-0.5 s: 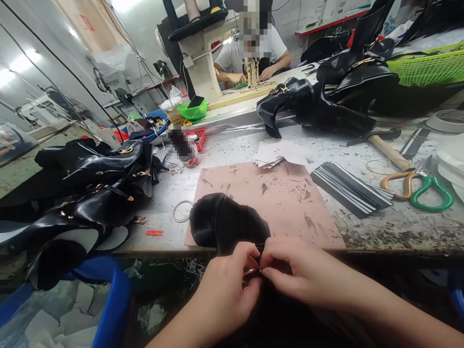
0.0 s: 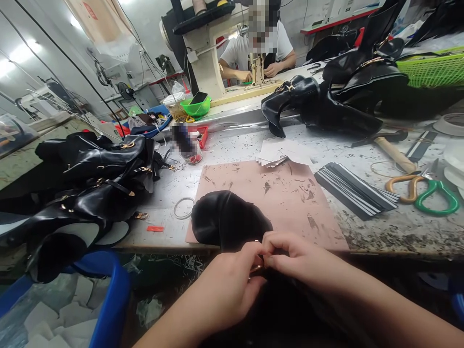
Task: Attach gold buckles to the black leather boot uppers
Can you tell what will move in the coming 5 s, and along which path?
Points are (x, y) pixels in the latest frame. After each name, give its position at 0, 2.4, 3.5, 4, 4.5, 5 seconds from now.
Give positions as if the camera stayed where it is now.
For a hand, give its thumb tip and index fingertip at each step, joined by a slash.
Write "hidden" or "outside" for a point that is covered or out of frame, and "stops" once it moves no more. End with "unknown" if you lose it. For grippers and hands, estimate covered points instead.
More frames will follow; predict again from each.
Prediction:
gold buckle: (258, 263) (263, 270) (264, 245) (269, 244) (258, 246) (255, 243)
left hand: (259, 281)/(267, 261) (276, 291)/(268, 263) (271, 277)/(282, 278) (272, 275)/(272, 283) (270, 278)/(277, 282) (262, 249)/(262, 265)
right hand: (270, 261)/(276, 265) (270, 263)/(274, 269) (270, 252)/(264, 252) (274, 246)/(271, 254) (264, 246)/(262, 257) (270, 271)/(271, 266)

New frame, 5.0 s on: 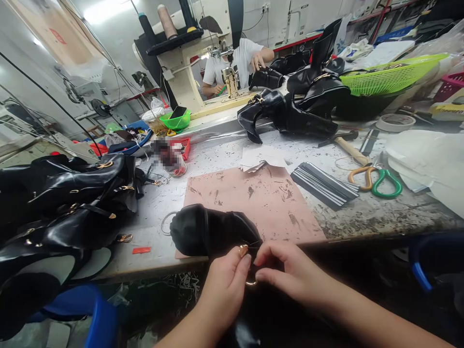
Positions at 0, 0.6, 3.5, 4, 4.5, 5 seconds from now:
black leather boot upper: (221, 238) (221, 240) (218, 210) (212, 217) stops
white reinforcement sheet: (262, 158) (262, 158) (260, 156) (285, 219) (279, 240) (262, 230)
left hand: (250, 255)/(251, 272) (247, 260)/(243, 278) (241, 226)/(240, 218) (252, 237)/(245, 220) (254, 238)/(246, 220) (251, 233)/(247, 219)
right hand: (259, 276)/(259, 271) (273, 281)/(262, 278) (263, 162)/(262, 157) (285, 211)/(279, 205) (272, 223)/(270, 211) (269, 215)/(277, 218)

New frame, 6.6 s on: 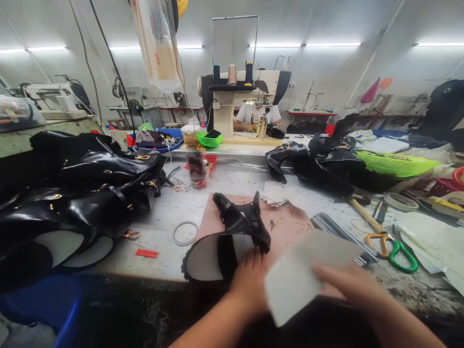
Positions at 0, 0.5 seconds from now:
black leather boot upper: (236, 235) (251, 226)
white reinforcement sheet: (304, 273) (261, 248)
left hand: (281, 295)/(266, 258) (273, 301)/(269, 264)
right hand: (306, 259)/(301, 262) (280, 243)/(266, 230)

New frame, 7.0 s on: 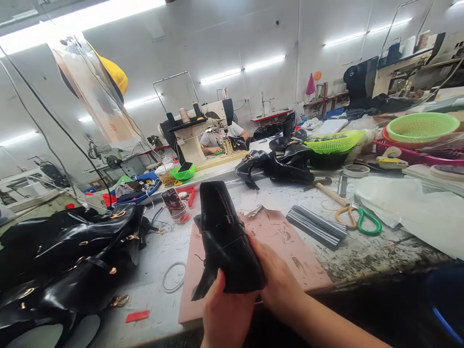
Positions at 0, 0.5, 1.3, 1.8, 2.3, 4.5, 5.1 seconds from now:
black leather boot upper: (225, 242) (231, 245) (233, 246) (229, 244) hidden (258, 279) (253, 285)
left hand: (227, 264)/(232, 249) (231, 270)/(240, 251) (236, 272)/(248, 255) (236, 275)/(250, 254) unknown
right hand: (260, 264)/(252, 233) (265, 259)/(258, 238) (270, 270)/(259, 253) (262, 253)/(250, 234) (274, 223)/(268, 223) (306, 265)/(297, 280) (258, 288)/(255, 281)

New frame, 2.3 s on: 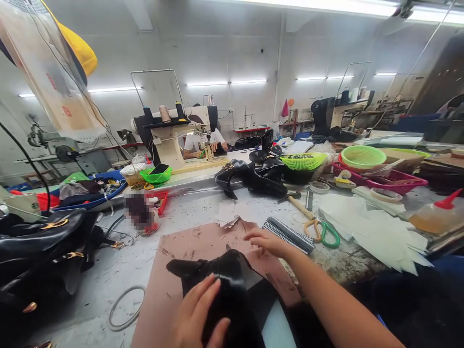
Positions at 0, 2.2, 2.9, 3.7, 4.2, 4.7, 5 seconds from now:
black leather boot upper: hidden (232, 308) (224, 318) (214, 326) (211, 324) (219, 315) (219, 312)
right hand: (251, 239)/(245, 239) (283, 289)/(273, 306) (232, 322)/(229, 311) unknown

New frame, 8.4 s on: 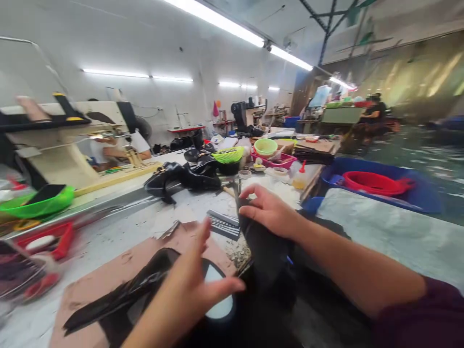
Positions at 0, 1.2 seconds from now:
black fabric lining: (267, 246) (159, 323)
right hand: (243, 201)/(244, 194) (167, 256)/(163, 231)

